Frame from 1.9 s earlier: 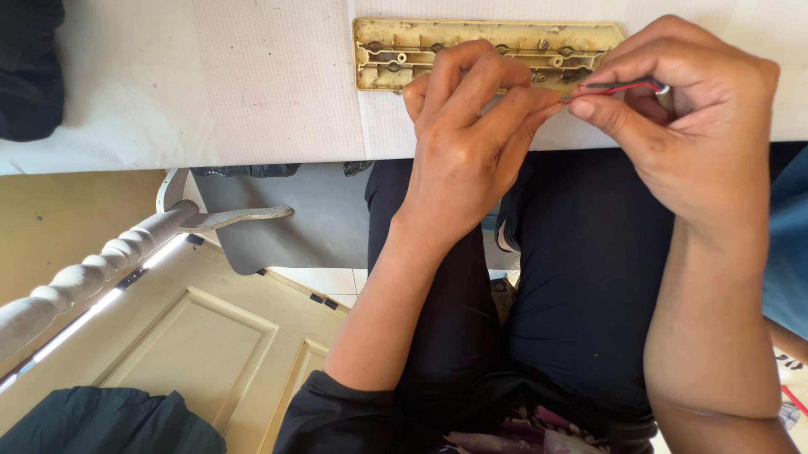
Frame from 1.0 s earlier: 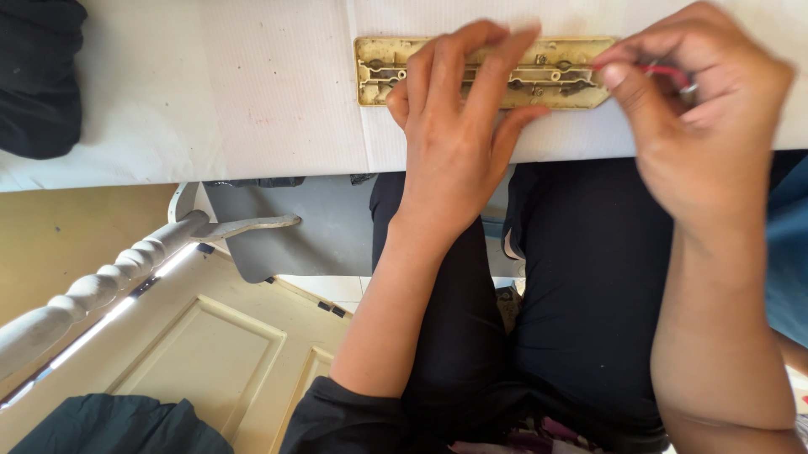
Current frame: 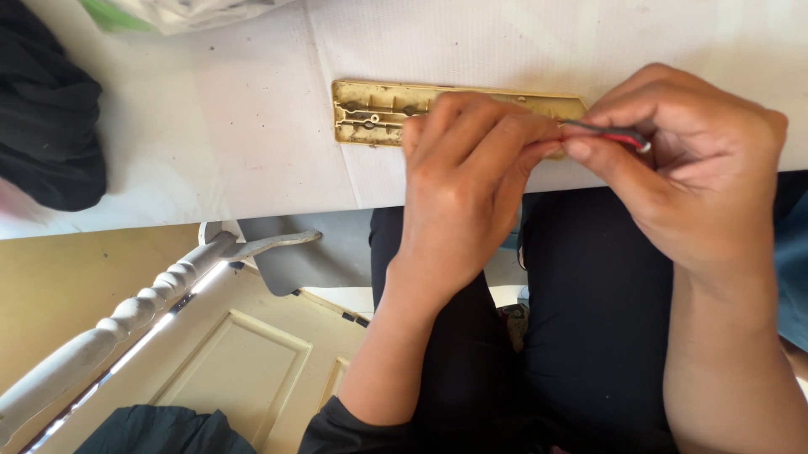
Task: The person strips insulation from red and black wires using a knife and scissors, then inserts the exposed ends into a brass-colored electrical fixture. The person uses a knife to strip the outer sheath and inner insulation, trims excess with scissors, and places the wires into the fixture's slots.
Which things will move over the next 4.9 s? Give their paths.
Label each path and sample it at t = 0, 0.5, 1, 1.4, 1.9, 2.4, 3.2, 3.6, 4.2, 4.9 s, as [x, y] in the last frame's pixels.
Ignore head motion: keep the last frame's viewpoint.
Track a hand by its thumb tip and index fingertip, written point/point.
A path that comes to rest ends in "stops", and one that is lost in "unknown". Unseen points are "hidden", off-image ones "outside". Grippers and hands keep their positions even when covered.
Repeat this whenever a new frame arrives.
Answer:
brass-colored electrical fixture: [460, 117] [460, 117] [460, 117] [460, 117] [461, 110] [462, 102] [463, 93] [460, 95] [451, 94] [449, 90]
cable with red and black wires: [606, 132] [583, 161] [568, 173] [572, 159] [568, 115] [566, 118] [567, 92] [562, 79] [547, 99] [543, 106]
left hand: [553, 131]/[550, 130] [522, 183]/[526, 152] [518, 163]/[522, 169] [514, 138]/[522, 143] [494, 96]/[512, 86] [512, 104]/[511, 88] [501, 89]/[508, 79] [505, 91]/[505, 81] [510, 94]/[506, 69] [483, 106]/[488, 59]
right hand: [565, 130]/[584, 125] [601, 146]/[609, 141] [588, 148]/[602, 148] [592, 134]/[608, 134] [589, 80]/[587, 95] [574, 86]/[576, 101] [578, 58]/[575, 75] [576, 43]/[566, 60] [556, 65]/[529, 83] [564, 61]/[521, 79]

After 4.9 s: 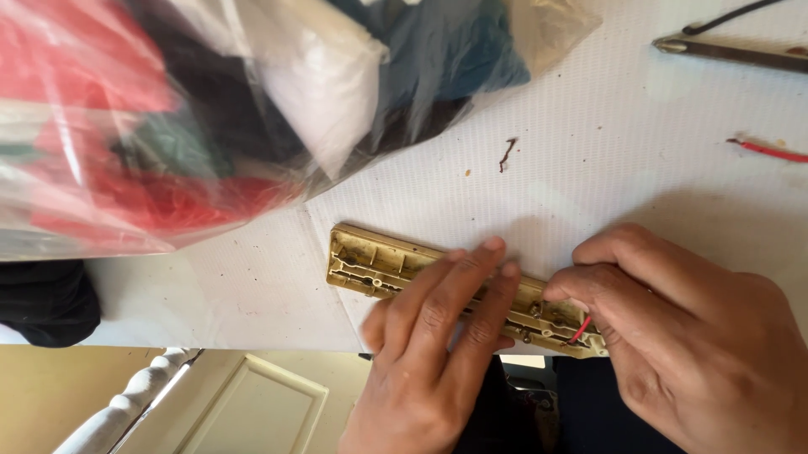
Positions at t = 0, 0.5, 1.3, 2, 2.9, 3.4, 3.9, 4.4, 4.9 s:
brass-colored electrical fixture: [465, 291] [462, 299] [462, 297] [465, 293] [474, 293] [475, 304] stops
cable with red and black wires: [582, 328] [579, 339] [570, 329] [570, 327] [582, 319] [573, 357] [573, 364] [571, 361] [574, 335]
left hand: [507, 325]/[512, 269] [492, 329]/[528, 290] [504, 317]/[536, 301] [506, 313]/[541, 307] [507, 315]/[540, 290] [530, 340]/[548, 360] [521, 345]/[548, 364] [523, 348]/[544, 352] [536, 340]/[541, 341]
right hand: [608, 270]/[553, 285] [601, 280]/[549, 288] [585, 285]/[555, 283] [597, 309]/[586, 295] [606, 297]/[598, 298] [605, 345]/[592, 334] [604, 355]/[592, 347] [604, 351]/[592, 343] [604, 338]/[590, 322]

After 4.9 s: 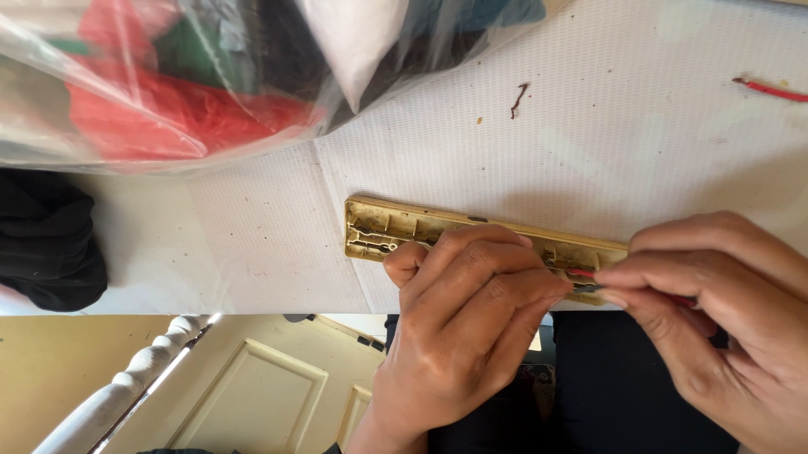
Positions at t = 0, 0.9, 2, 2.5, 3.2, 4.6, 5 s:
brass-colored electrical fixture: [487, 250] [487, 250] [485, 245] [482, 244] [482, 244] [510, 249] [510, 249]
cable with red and black wires: [585, 280] [609, 290] [570, 257] [560, 251] [558, 250] [602, 280] [706, 353]
left hand: [549, 279]/[553, 282] [570, 283]/[565, 281] [554, 284]/[530, 253] [556, 290]/[531, 254] [558, 284]/[538, 252] [592, 290]/[576, 282] [647, 352]/[660, 364]
right hand: [612, 286]/[599, 272] [601, 286]/[602, 265] [579, 239]/[579, 240] [586, 235]/[573, 237] [591, 233]/[571, 240] [614, 279]/[612, 267] [698, 311]/[704, 314]

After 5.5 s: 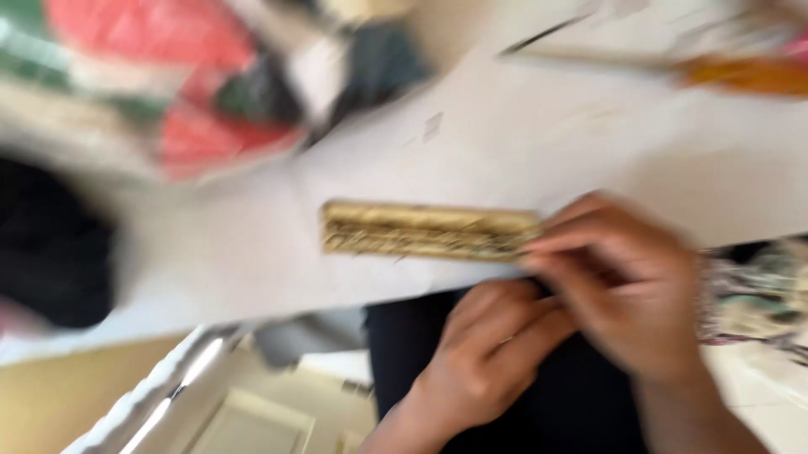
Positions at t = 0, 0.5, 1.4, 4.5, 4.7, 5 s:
brass-colored electrical fixture: [429, 232] [417, 236] [413, 238] stops
cable with red and black wires: [537, 262] [507, 281] [510, 277] hidden hidden [511, 285]
left hand: [551, 334]/[570, 312] [476, 277]/[450, 239] [460, 271]/[453, 254] [451, 268]/[462, 263] stops
right hand: [525, 247]/[529, 247] [495, 236]/[492, 232] [504, 228]/[481, 235] unknown

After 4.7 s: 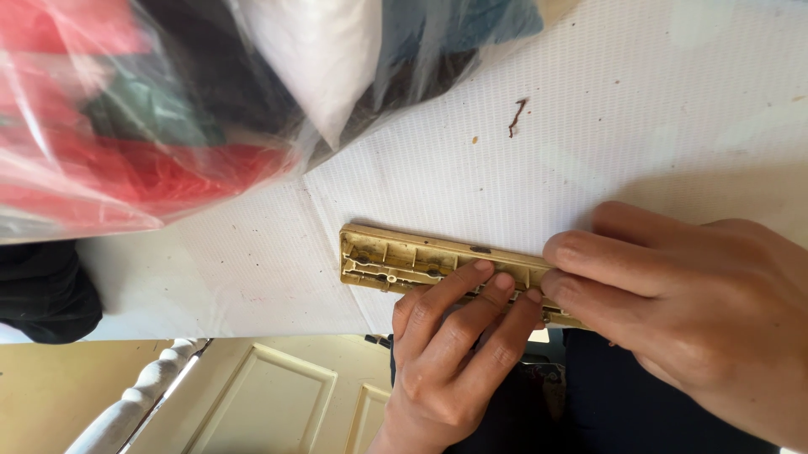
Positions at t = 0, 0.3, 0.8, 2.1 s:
cable with red and black wires: hidden [613, 341] [615, 340] [642, 336]
left hand: [522, 309]/[537, 299] [527, 310]/[533, 300] [517, 308]/[534, 299] [527, 300]/[554, 277]
right hand: [726, 271]/[693, 301] [617, 278]/[568, 286] [614, 260]/[554, 278] [576, 275]/[632, 228]

